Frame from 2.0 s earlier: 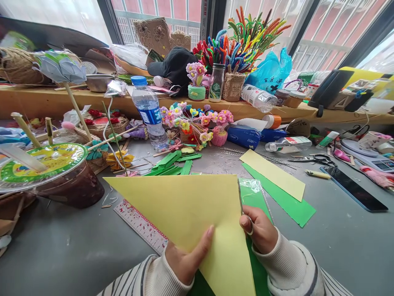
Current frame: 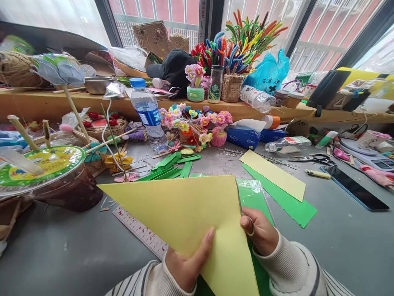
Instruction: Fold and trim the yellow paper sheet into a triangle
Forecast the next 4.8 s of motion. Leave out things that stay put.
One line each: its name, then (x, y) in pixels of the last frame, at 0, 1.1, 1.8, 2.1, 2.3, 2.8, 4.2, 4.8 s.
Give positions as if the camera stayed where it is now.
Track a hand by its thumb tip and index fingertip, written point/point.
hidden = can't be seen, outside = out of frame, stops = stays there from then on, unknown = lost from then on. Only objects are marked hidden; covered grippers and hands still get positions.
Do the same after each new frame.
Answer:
folded yellow paper triangle: (196, 216) (195, 216) (195, 215) (191, 213) (179, 205) (193, 188) (144, 185) (146, 185)
small metal scissors: (243, 212) (242, 215) (242, 215) (245, 212) (246, 212) (245, 214) hidden (237, 268)
left hand: (208, 232)/(202, 212) (207, 230)/(200, 214) (207, 230)/(201, 214) (203, 223)/(197, 210) (196, 215)/(189, 201) (222, 234)/(226, 224) (195, 215)/(196, 226) (198, 214)/(199, 224)
right hand: (241, 218)/(229, 231) (241, 225)/(239, 236) (238, 223)/(236, 233) (246, 222)/(245, 239) (233, 224)/(237, 231) (228, 222)/(234, 228) unknown

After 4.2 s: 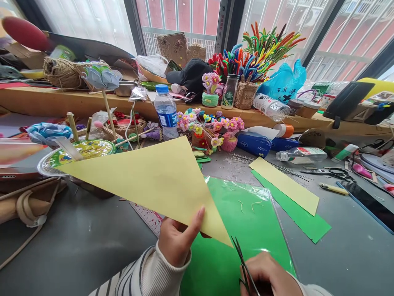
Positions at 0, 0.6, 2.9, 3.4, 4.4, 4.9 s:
left hand: (207, 212)/(208, 223) (210, 212)/(210, 222) (220, 222)/(219, 223) (220, 221)/(220, 225) (220, 222)/(221, 228) (225, 226)/(226, 235)

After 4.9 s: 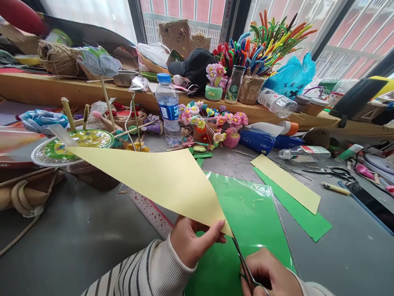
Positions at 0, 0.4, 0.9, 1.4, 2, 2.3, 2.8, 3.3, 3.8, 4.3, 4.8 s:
folded yellow paper triangle: (166, 179) (166, 179) (165, 179) (165, 179) (165, 180) (165, 180) (166, 181) (166, 182) (167, 182) (167, 185) (170, 192)
left hand: (227, 222)/(228, 231) (226, 223)/(225, 227) (226, 223)/(225, 229) (226, 225)/(226, 226) (227, 226)/(227, 228) (227, 225)/(226, 228) (229, 226)/(228, 230) (229, 226)/(227, 217) (231, 227)/(225, 207) (230, 227)/(225, 206) (231, 229)/(232, 228)

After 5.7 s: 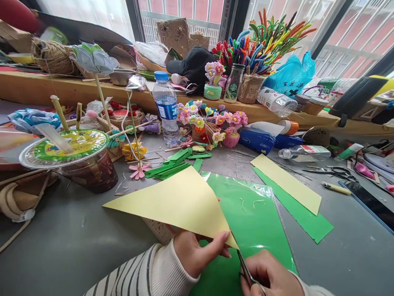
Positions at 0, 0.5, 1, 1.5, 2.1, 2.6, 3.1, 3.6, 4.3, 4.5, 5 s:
left hand: (230, 232)/(223, 204) (231, 232)/(226, 208) (232, 234)/(228, 207) (233, 237)/(227, 207) (235, 239)/(218, 202) (236, 239)/(219, 204) (234, 241)/(218, 205) (235, 243)/(219, 206) stops

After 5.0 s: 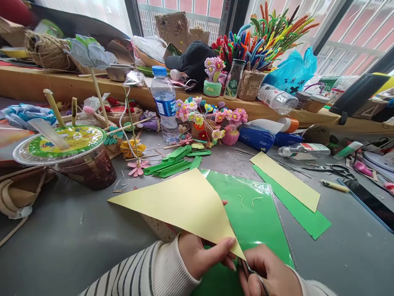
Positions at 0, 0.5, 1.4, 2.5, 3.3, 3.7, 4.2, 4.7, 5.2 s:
right hand: (250, 285)/outside (250, 283)/outside (251, 283)/(244, 291) (248, 278)/(240, 286) (250, 278)/(242, 288) (253, 281)/(241, 291) (250, 284)/(242, 291) (245, 275)/(241, 287) (252, 280)/(245, 290)

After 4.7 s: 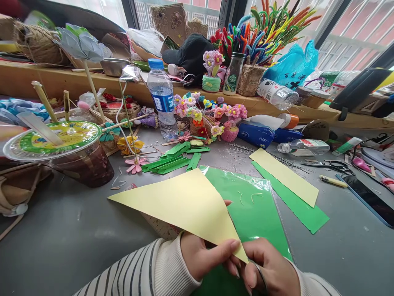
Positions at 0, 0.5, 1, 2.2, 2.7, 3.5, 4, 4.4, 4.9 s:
small metal scissors: (251, 266) (252, 267) (252, 266) (257, 267) stops
right hand: (244, 270)/(240, 281) (251, 274)/(243, 284) (250, 268)/(241, 282) (256, 274)/(233, 284) (257, 268)/(232, 287) (251, 262)/(248, 286) (252, 267)/(241, 288) (252, 266)/(241, 291) (256, 268)/(235, 293)

